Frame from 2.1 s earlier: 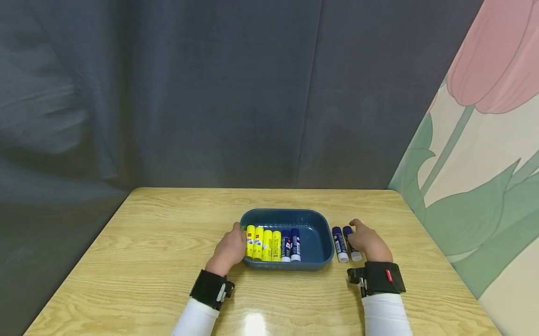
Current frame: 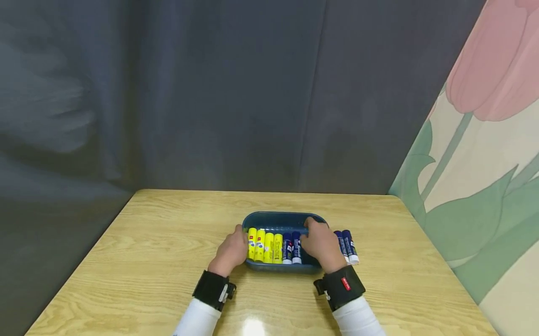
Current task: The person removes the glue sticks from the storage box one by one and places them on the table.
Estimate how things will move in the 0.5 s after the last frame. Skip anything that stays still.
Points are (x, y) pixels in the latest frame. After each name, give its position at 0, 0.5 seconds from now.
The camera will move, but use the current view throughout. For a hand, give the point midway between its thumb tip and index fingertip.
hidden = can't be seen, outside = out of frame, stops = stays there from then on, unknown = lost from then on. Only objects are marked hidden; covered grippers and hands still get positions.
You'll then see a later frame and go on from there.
right hand: (310, 230) (300, 237)

